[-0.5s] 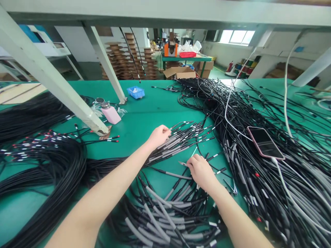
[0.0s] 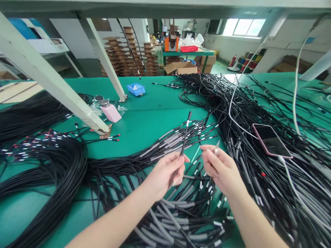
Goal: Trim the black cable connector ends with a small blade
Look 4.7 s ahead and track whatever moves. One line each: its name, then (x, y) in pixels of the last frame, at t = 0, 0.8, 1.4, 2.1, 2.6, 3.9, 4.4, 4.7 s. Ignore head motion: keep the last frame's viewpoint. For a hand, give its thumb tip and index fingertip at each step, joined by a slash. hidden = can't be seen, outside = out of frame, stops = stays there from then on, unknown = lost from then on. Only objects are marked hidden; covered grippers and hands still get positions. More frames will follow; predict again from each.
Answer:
small metal craft blade: (217, 148) (195, 176) (202, 190) (199, 184) (197, 183) hidden (218, 151) (212, 148)
bunch of black cable connector ends: (183, 146) (171, 165) (171, 173) (173, 173) (179, 170) (198, 146) (166, 158) (173, 166)
left hand: (188, 155)/(187, 162) (177, 167)/(176, 166) (177, 174)/(167, 179) (177, 170)/(179, 171) (175, 164)/(174, 170) (202, 150)/(197, 151) (176, 162)/(180, 169) (179, 174)/(186, 182)
right hand: (204, 149)/(199, 149) (172, 180)/(176, 195) (172, 192)/(173, 209) (172, 187)/(180, 193) (180, 179)/(189, 187) (195, 177)/(193, 180) (197, 155)/(194, 160) (189, 146)/(185, 145)

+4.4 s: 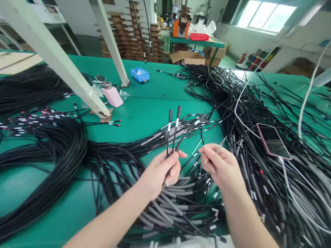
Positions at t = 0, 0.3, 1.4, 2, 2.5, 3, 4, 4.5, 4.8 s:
small metal craft blade: (220, 146) (214, 140) (179, 160) (179, 162) (189, 153) (182, 156) (179, 161) (184, 154) (182, 155)
bunch of black cable connector ends: (171, 146) (177, 155) (155, 158) (153, 159) (151, 160) (155, 163) stops
left hand: (182, 151)/(184, 158) (183, 163)/(188, 171) (175, 161)/(169, 167) (174, 165)/(165, 171) (172, 160)/(169, 169) (176, 170)/(167, 179) (178, 170)/(167, 179) stops
right hand: (204, 146)/(199, 151) (197, 136)/(192, 135) (169, 172)/(172, 182) (168, 175)/(164, 188) (190, 148)/(181, 155) (182, 155)/(183, 161) (180, 158)/(182, 165) (183, 155)/(187, 164) (183, 154)/(185, 162)

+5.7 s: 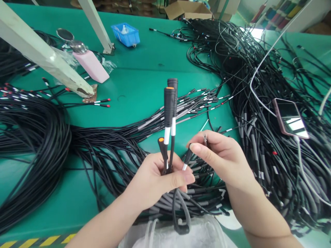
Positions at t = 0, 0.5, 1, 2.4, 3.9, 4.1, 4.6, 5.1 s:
small metal craft blade: (205, 141) (191, 141) (189, 142) (191, 147) (181, 155) (180, 157) (180, 154) (185, 142)
bunch of black cable connector ends: (169, 158) (156, 154) (156, 155) (156, 156) (158, 155) (158, 155) (157, 155) (155, 153)
left hand: (197, 172)/(183, 177) (185, 158)/(181, 172) (187, 158)/(178, 173) (185, 160)/(180, 173) (184, 157)/(181, 171) (185, 158)/(178, 174) (185, 156)/(178, 170) (185, 157)/(181, 171)
right hand: (188, 144)/(188, 149) (193, 142)/(193, 149) (190, 145)/(192, 152) (192, 143)/(193, 155) (185, 152)/(187, 162) (183, 155)/(186, 166) (182, 152)/(186, 163) (191, 144)/(187, 149)

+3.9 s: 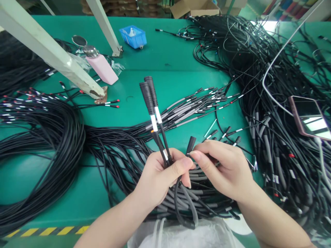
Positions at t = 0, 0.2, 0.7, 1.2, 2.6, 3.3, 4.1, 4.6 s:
small metal craft blade: (189, 154) (189, 156) (189, 154) (193, 141) (193, 152) (191, 155) (217, 121) (213, 119)
bunch of black cable connector ends: (167, 154) (167, 154) (165, 154) (164, 152) (168, 154) (169, 153) (177, 150) (178, 150)
left hand: (193, 157)/(189, 171) (194, 158)/(187, 173) (194, 155)/(187, 170) (194, 157)/(190, 171) (201, 162)/(180, 173) (200, 163)/(180, 174) (197, 160)/(194, 185) (197, 160)/(192, 183)
right hand: (193, 152)/(196, 162) (191, 154)/(195, 166) (191, 152)/(195, 163) (199, 144)/(196, 149) (196, 151)/(196, 157) (192, 155)/(194, 165) (213, 124)/(217, 131) (208, 123)/(214, 126)

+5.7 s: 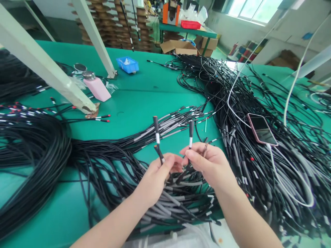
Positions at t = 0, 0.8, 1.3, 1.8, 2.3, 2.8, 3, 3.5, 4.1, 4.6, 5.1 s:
small metal craft blade: (205, 149) (187, 173) (193, 148) (186, 146) (185, 150) (176, 160) (174, 164) (175, 161) (180, 153) (181, 154) (179, 159)
bunch of black cable connector ends: (162, 158) (149, 162) (150, 165) (150, 163) (149, 164) (148, 165) (148, 165) (149, 165) stops
left hand: (178, 152)/(182, 165) (176, 163)/(175, 161) (178, 170)/(170, 168) (178, 168)/(170, 168) (177, 167)/(171, 170) (176, 168)/(168, 170) (177, 168)/(169, 170) (177, 169)/(169, 172) (180, 171)/(170, 171) stops
right hand: (185, 152)/(183, 159) (168, 181)/(183, 186) (178, 149)/(178, 152) (175, 148)/(172, 151) (182, 146)/(174, 152) (177, 159)/(179, 165) (175, 162)/(179, 169) (176, 162)/(179, 169) (181, 153)/(185, 160) (181, 154)/(185, 163) (180, 157)/(184, 165)

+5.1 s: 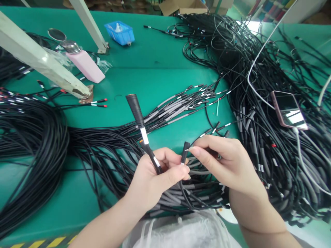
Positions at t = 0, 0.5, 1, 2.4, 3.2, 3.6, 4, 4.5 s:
small metal craft blade: (189, 150) (192, 142) (191, 150) (190, 144) (200, 141) (205, 139) (191, 144) (182, 155)
bunch of black cable connector ends: (155, 160) (154, 159) (155, 160) (153, 160) (154, 158) (166, 160) (154, 159) (153, 158)
left hand: (191, 167)/(180, 168) (188, 165)/(178, 167) (190, 165)/(179, 169) (190, 165)/(177, 169) (189, 161)/(185, 167) (198, 174)/(186, 177) (189, 160)/(183, 172) (186, 160)/(177, 173)
right hand: (191, 148)/(195, 156) (193, 142)/(197, 150) (191, 147)/(195, 160) (192, 143)/(196, 151) (201, 147)/(199, 155) (188, 143)/(190, 151) (191, 147)/(188, 148) (185, 157)/(187, 162)

